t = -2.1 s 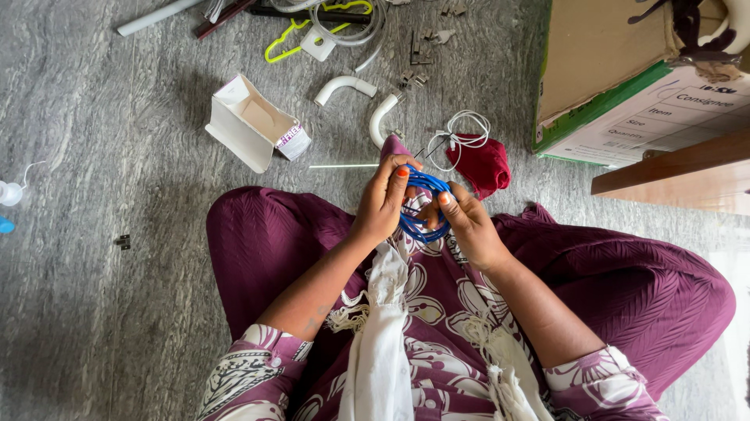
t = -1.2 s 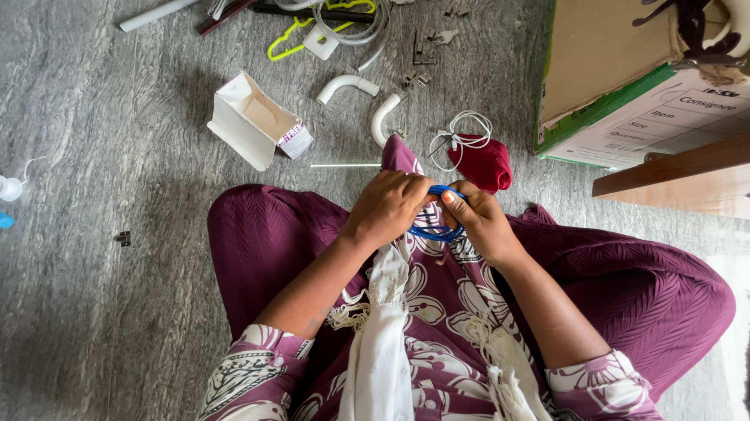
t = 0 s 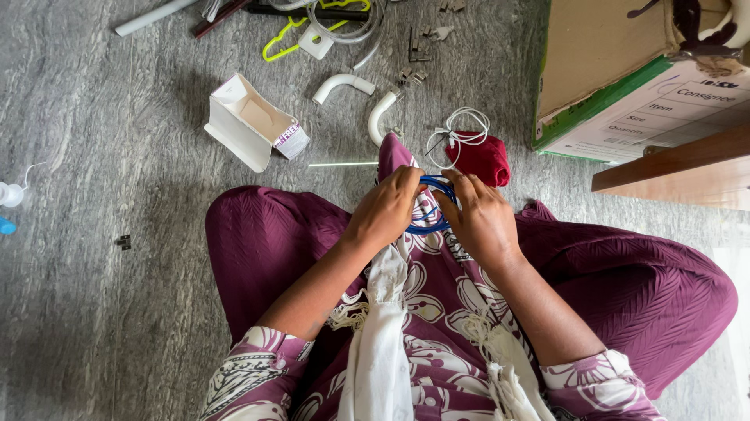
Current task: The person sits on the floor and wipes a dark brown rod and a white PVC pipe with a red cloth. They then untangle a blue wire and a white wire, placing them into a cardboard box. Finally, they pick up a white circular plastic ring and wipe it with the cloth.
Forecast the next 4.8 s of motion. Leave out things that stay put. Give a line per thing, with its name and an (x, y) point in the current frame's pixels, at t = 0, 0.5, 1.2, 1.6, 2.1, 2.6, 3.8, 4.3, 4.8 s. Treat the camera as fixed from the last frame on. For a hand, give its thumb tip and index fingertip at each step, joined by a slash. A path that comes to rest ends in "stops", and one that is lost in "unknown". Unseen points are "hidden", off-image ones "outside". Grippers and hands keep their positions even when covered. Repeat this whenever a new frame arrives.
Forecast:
coiled blue wire: (430, 205) (428, 206) (427, 209) (439, 217) (441, 219) (419, 197) (429, 197) (419, 205) (424, 217)
left hand: (416, 186)/(414, 177) (416, 189)/(425, 173) (412, 191)/(417, 182) (430, 197)/(431, 184) (428, 198)/(440, 184) (407, 179)/(411, 166) (419, 180)/(421, 170) (417, 188)/(419, 176) (425, 201)/(430, 189)
right hand: (438, 195)/(450, 171) (436, 195)/(442, 180) (462, 188)/(455, 183) (461, 184)/(454, 176) (436, 201)/(433, 190) (460, 194)/(445, 185) (425, 202)/(418, 199) (432, 211)/(436, 208) (453, 191)/(462, 192)

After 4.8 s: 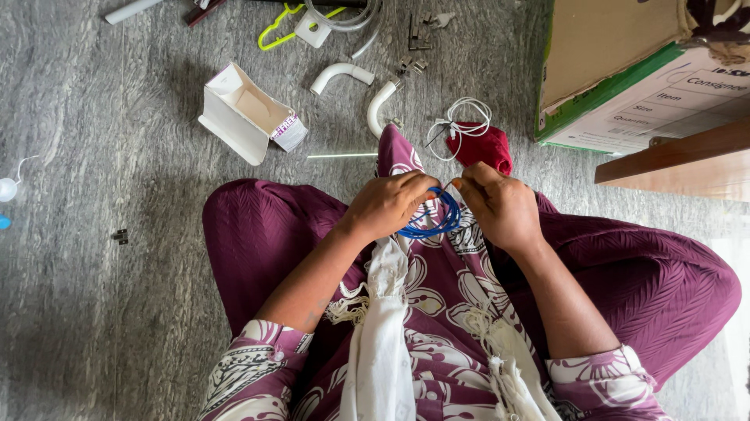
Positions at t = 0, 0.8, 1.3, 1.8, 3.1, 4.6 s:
coiled blue wire: (429, 212) (435, 210) (427, 206) (432, 200) (422, 171) (439, 181)
left hand: (429, 195)/(435, 183) (425, 180)/(433, 171) (420, 172)/(418, 154) (429, 183)/(431, 165) (399, 154)/(403, 159) (423, 174)/(426, 170)
right hand: (458, 185)/(467, 186) (438, 198)/(432, 197) (436, 192)/(427, 196) (448, 193)/(437, 182) (447, 199)/(444, 193) (445, 189)/(437, 191)

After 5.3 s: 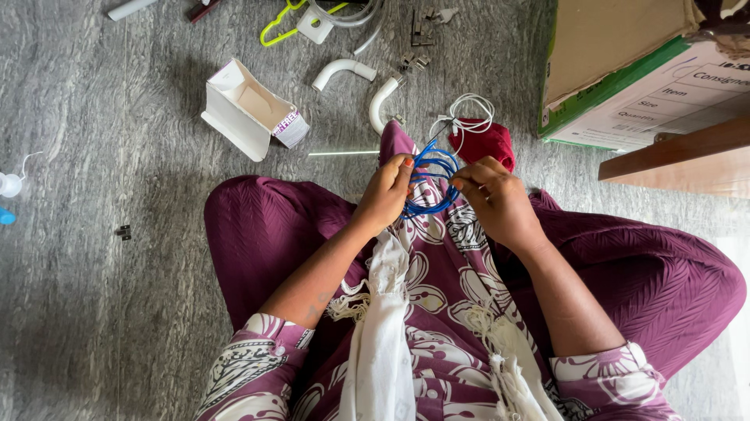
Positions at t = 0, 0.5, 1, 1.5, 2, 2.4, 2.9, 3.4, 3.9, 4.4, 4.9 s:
coiled blue wire: (430, 182) (429, 186) (426, 199) (434, 195) (439, 200) (442, 198) (434, 193) (437, 192) (437, 193) (436, 196) (427, 192)
left hand: (411, 161)/(420, 165) (407, 157)/(418, 161) (422, 171)/(421, 173) (431, 187)/(447, 159) (438, 191)/(448, 167) (444, 192)/(452, 170) (443, 186)/(445, 172) (441, 191)/(449, 174) (445, 191)/(451, 169) (443, 184)/(448, 166) (426, 159)/(438, 163)
right hand: (459, 185)/(457, 179) (481, 162)/(474, 165) (450, 188)/(450, 186) (458, 179)/(460, 175) (456, 179)/(457, 168) (461, 184)/(459, 172) (456, 187)/(458, 175) (455, 193)/(459, 178) (457, 191)/(459, 182) (467, 180)/(468, 174) (470, 180)/(476, 180)

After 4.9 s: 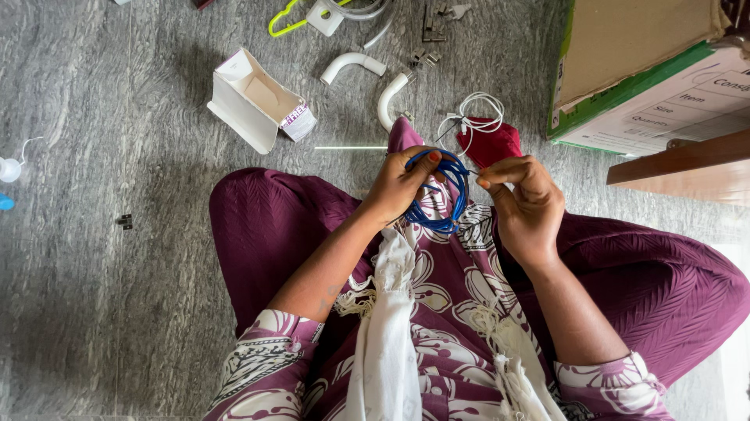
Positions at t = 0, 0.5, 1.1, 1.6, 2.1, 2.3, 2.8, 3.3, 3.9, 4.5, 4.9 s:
coiled blue wire: (437, 191) (438, 200) (451, 211) (449, 195) (450, 189) (448, 190) (447, 189) (445, 194) (448, 208) (449, 222) (442, 219)
left hand: (437, 157)/(448, 161) (433, 161)/(452, 153) (452, 189)/(463, 206) (461, 198)/(464, 187) (455, 188)/(459, 171) (451, 180)/(457, 169) (453, 190)/(457, 173) (452, 195)/(449, 182) (450, 196)/(445, 187) (450, 198)/(447, 202) (448, 190)/(441, 202)
right hand: (483, 180)/(489, 181) (479, 194)/(481, 193) (475, 187)/(477, 180) (480, 182)/(484, 179) (485, 182)/(490, 173) (475, 189)/(477, 179) (472, 193)/(470, 176) (467, 201)/(469, 192) (472, 204)/(464, 197) (469, 222)/(462, 219) (473, 207)/(468, 205)

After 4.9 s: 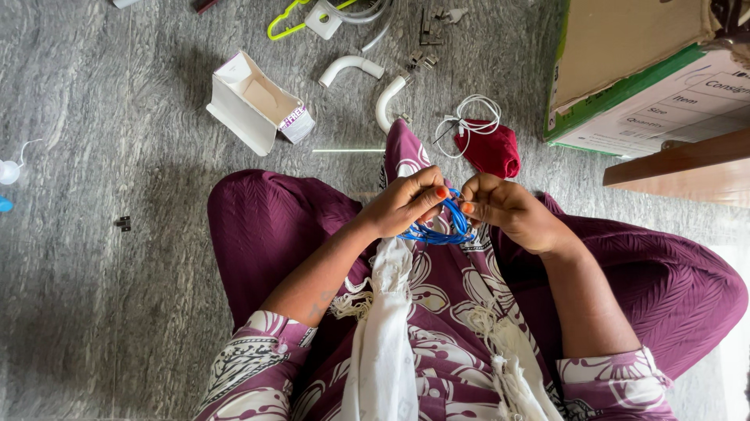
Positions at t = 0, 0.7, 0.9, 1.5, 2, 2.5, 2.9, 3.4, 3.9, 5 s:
coiled blue wire: (438, 219) (433, 209) (431, 211) (432, 212) (431, 195) (440, 180) (557, 87) outside stops
coiled white wire: (469, 123) (469, 123) (469, 123) (469, 123) (469, 123) (469, 123) (469, 123) (469, 123) (461, 134) (446, 133)
left hand: (443, 190)/(437, 202) (437, 179)/(429, 191) (436, 182)/(428, 194) (433, 181)/(426, 192) (418, 161)/(434, 162) (394, 144)/(413, 137) (389, 137)/(394, 132) (389, 137)/(390, 132) (388, 142)/(390, 136) (414, 147)/(423, 131)
right hand: (469, 206)/(464, 204) (458, 195)/(461, 185) (458, 199)/(450, 194) (461, 208)/(452, 200) (466, 184)/(451, 166) (476, 189)/(464, 175) (649, 108)/(643, 81) outside (476, 141)/(479, 104) (466, 134)/(471, 87)

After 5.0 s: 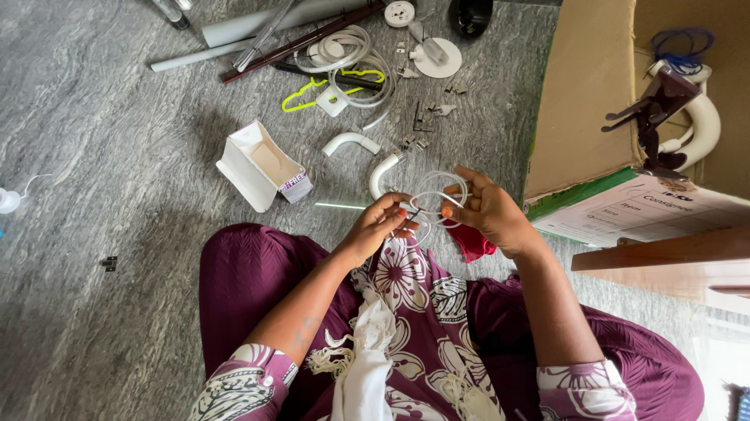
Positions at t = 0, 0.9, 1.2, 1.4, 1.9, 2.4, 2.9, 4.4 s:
coiled white wire: (432, 203) (405, 199) (478, 183) (737, 80) hidden hidden hidden hidden
red cloth: (471, 242) (471, 242) (471, 242) (471, 242) (471, 242) (455, 217) (457, 225) (412, 213)
white curved PVC pipe bend: (379, 172) (379, 172) (379, 172) (379, 172) (379, 172) (379, 168) (358, 159) (398, 209)
left hand: (404, 212)/(412, 198) (379, 193)/(397, 185) (378, 196)/(381, 191) (376, 198)/(377, 192) (363, 187)/(359, 176) (380, 189)/(364, 177) (362, 168)/(358, 170) (415, 217)/(427, 231)
right hand: (449, 208)/(456, 168) (433, 216)/(423, 199) (509, 203)/(507, 184) (707, 160)/(717, 112) (462, 207)/(471, 171) (457, 245)/(458, 214) (459, 247)/(462, 218) (415, 229)/(422, 214)

